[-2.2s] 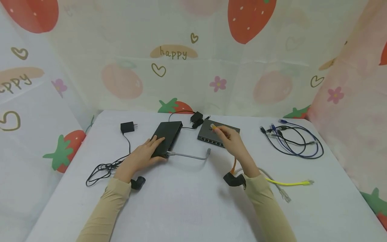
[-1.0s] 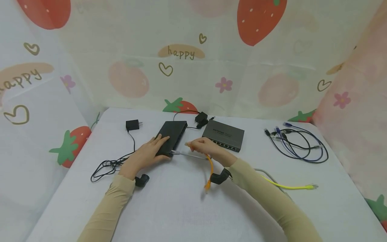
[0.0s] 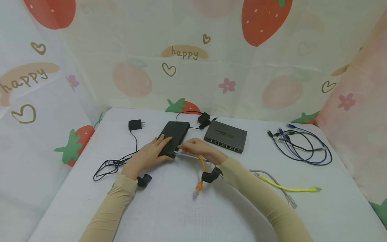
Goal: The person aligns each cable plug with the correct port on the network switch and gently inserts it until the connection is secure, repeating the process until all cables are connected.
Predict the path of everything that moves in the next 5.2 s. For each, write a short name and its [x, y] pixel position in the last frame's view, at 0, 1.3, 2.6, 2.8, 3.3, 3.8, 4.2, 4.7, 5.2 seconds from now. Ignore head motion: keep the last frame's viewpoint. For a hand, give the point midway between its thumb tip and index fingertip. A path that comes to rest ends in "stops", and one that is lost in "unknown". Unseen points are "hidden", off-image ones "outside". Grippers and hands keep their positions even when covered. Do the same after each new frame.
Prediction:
orange ethernet cable: [203, 165] [201, 167] [198, 172] [197, 171] [195, 171] [194, 172] [193, 171] [196, 175] [195, 174]
right hand: [183, 147] [178, 148] [179, 152] [178, 152] [178, 152] [175, 152] [173, 152] [175, 154] [174, 155]

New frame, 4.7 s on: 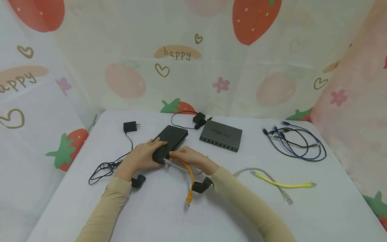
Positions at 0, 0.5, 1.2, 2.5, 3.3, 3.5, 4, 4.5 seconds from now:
yellow ethernet cable: [282, 186] [282, 186] [282, 186] [283, 182] [276, 171] hidden hidden hidden
right hand: [170, 155] [169, 155] [208, 151] [252, 170] [246, 153] [243, 146] [226, 148] [217, 149]

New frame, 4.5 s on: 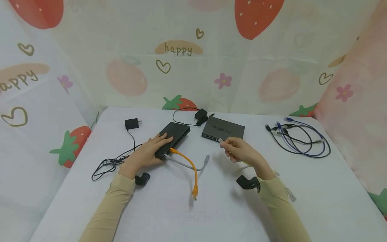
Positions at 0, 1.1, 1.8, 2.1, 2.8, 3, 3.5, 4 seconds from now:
yellow ethernet cable: hidden [223, 161] [194, 154] [191, 154] [195, 157] [195, 157] [197, 159] [204, 162]
right hand: [218, 146] [194, 142] [184, 148] [180, 148] [177, 148] [177, 148] [176, 148] [185, 147]

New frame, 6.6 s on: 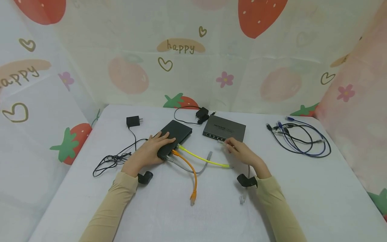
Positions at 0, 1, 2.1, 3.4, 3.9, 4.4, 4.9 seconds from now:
light gray ethernet cable: [249, 168] [233, 169] [215, 171] [206, 163] [205, 163] [207, 161] [207, 155]
right hand: [221, 143] [209, 140] [195, 142] [186, 145] [183, 144] stops

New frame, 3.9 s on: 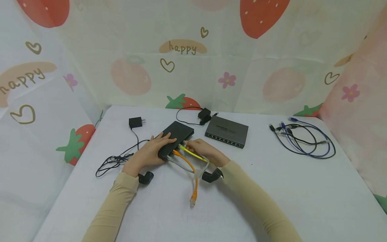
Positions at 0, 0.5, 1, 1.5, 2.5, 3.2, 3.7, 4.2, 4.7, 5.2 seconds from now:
yellow ethernet cable: [203, 160] [203, 160] [203, 160] [203, 160] [203, 160] [203, 160] [203, 160] [203, 160] [203, 160] [193, 169]
light gray ethernet cable: [207, 164] [209, 161] [209, 155] [208, 156] [208, 156] [211, 157] [207, 159] [206, 159] [205, 163] [199, 162]
right hand: [185, 145] [186, 144] [184, 143] [183, 143] [184, 145] [185, 147] [183, 147] [182, 147] [185, 151] [193, 159]

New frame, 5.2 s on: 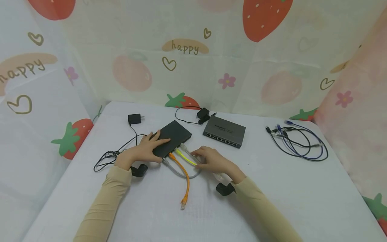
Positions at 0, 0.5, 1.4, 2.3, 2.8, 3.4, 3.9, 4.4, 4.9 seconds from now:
black network switch: [171, 138] [170, 139] [159, 131] [147, 120] [145, 118] stops
orange ethernet cable: [187, 176] [187, 176] [158, 173] [135, 157] [130, 153] stops
yellow ethernet cable: [195, 165] [198, 167] [176, 168] [152, 153] [149, 152] stops
light gray ethernet cable: [197, 160] [200, 164] [179, 167] [156, 153] [152, 151] [157, 153] stops
gray ethernet cable: [184, 176] [183, 176] [164, 175] [141, 160] [138, 157] stops
black power adapter with cord: [134, 119] [134, 119] [135, 119] [132, 105] stops
left hand: [166, 147] [165, 147] [149, 138] [137, 124] [135, 121] [134, 120] [136, 123] [159, 122] [188, 122]
right hand: [191, 158] [199, 163] [184, 173] [161, 160] [153, 162] [164, 158] [189, 151] [219, 142] [225, 136]

